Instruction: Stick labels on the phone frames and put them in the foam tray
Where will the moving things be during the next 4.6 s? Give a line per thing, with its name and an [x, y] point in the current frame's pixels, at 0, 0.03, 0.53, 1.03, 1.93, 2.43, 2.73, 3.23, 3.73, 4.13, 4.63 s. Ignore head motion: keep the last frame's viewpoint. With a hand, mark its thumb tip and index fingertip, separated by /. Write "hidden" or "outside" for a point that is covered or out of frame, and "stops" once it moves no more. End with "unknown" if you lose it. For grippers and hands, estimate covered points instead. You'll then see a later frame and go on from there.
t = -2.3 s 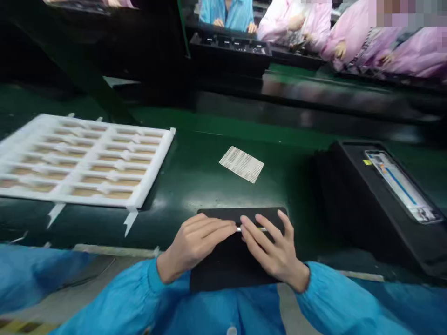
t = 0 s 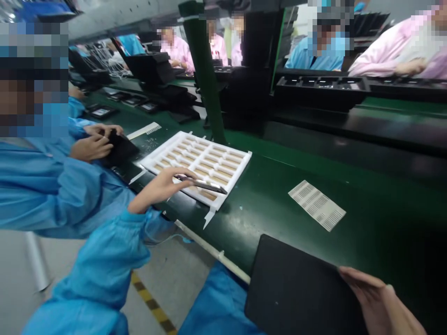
phone frame: [200, 183] [198, 181] [211, 171] [209, 167] stops
phone frame: hidden hidden hidden hidden [392, 249] [313, 215] [307, 214] [308, 215] [325, 238] [331, 243] [335, 246]
left hand: [197, 182]/[198, 180] [196, 179]/[197, 177] [207, 167]/[210, 165] outside/[309, 314] [391, 321]/[341, 231] [324, 205]/[322, 200] [323, 208]/[321, 206] [324, 209]/[321, 203] [306, 235]/[311, 242] [329, 247]/[332, 247] [332, 247]/[328, 248]

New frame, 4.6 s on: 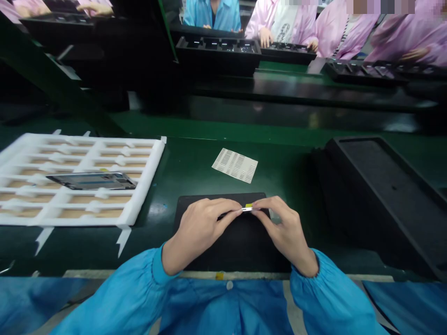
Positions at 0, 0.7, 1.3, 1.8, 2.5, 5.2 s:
phone frame: [237, 211] [237, 208] [220, 200] [218, 200] [208, 216] [54, 209]
left hand: [240, 211]/[241, 211] [224, 212]/[240, 208] [226, 189]/[232, 186] [224, 191]/[231, 188] [212, 215]/[216, 211] [43, 202]/[58, 196]
right hand: [256, 210]/[251, 209] [257, 202]/[250, 194] [246, 165]/[245, 168] [245, 174]/[251, 172] [225, 216]/[220, 212] unknown

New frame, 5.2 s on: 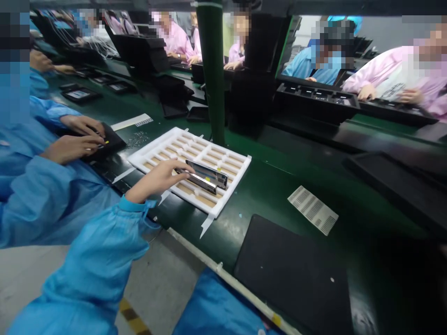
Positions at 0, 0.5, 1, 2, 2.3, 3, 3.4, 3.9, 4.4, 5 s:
phone frame: hidden hidden outside [335, 252] [307, 251] [299, 255] [299, 253] [299, 253] [299, 253] [302, 248]
label sheet: [313, 209] [313, 209] [313, 209] [313, 209] [313, 209] [313, 205] [299, 212] stops
black plastic tray: hidden hidden outside outside outside [332, 158] stops
left hand: [195, 175]/[196, 173] [207, 171]/[204, 169] [260, 225]/[280, 224] [362, 244]/[347, 225] [326, 234]/[321, 239] [311, 238]/[308, 240] [312, 240]/[308, 239] [312, 240]/[308, 237] [311, 240]/[309, 238] [318, 240]/[311, 238]

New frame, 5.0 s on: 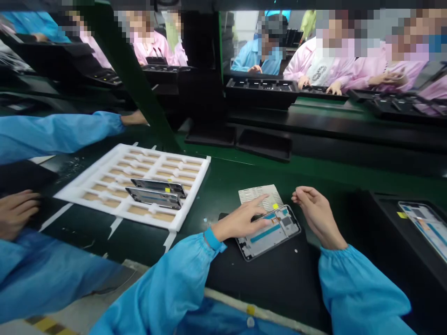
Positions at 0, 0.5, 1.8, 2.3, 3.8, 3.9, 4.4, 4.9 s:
phone frame: [268, 233] [263, 242] [268, 247] [268, 245] [254, 240] [253, 240] [254, 240] [263, 250]
left hand: [271, 224]/[268, 223] [269, 246]/[279, 238] [276, 249]/[279, 248] [275, 249]/[279, 248] [259, 229]/[266, 225] [259, 228]/[266, 225] [260, 228]/[265, 225] [259, 255]/[268, 244]
right hand: [296, 189]/[297, 190] [291, 248]/[287, 240] [303, 259]/[302, 260] [306, 259]/[301, 262] [272, 198]/[271, 203] [273, 200]/[272, 205] [289, 183]/[285, 188] [289, 253]/[284, 244]

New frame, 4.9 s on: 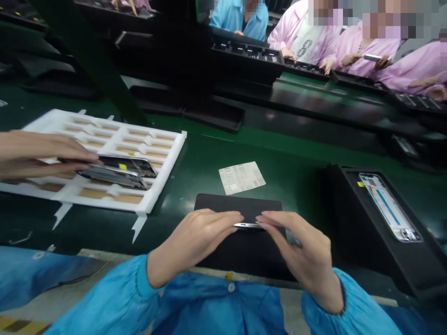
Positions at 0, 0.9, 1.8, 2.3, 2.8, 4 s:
phone frame: [241, 225] [231, 230] [193, 237] [107, 189] [105, 178] [105, 178]
phone frame: [389, 206] [389, 206] hidden hidden [383, 202] [249, 204]
black plastic tray: [391, 223] [391, 223] [391, 223] [391, 223] [391, 223] [403, 222]
left hand: [236, 230]/[246, 219] [228, 234]/[237, 230] [174, 233]/[186, 230] [96, 182]/[105, 180] unknown
right hand: [266, 224]/[262, 217] [246, 235]/[236, 221] [288, 236]/[288, 224] [302, 242]/[297, 234] [376, 213]/[394, 200] [375, 207]/[377, 188]

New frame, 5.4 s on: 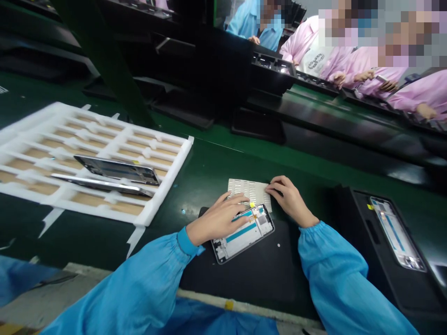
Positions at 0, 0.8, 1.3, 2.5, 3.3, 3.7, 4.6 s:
phone frame: [242, 234] [244, 237] [260, 246] [269, 254] [250, 240] [237, 233] [250, 256]
label sheet: [249, 195] [255, 195] [260, 199] [260, 199] [252, 196] [249, 195] [255, 201]
left hand: [250, 219]/[250, 216] [253, 224]/[243, 225] [264, 251]/[270, 240] [267, 258]/[270, 252] [251, 229]/[261, 227] [248, 218]/[252, 216] [245, 254]/[254, 251]
right hand: [269, 188]/[266, 191] [298, 181]/[294, 185] [289, 259]/[284, 256] [290, 263]/[273, 254] [271, 201]/[268, 203] [263, 201]/[263, 206] [270, 263]/[263, 255]

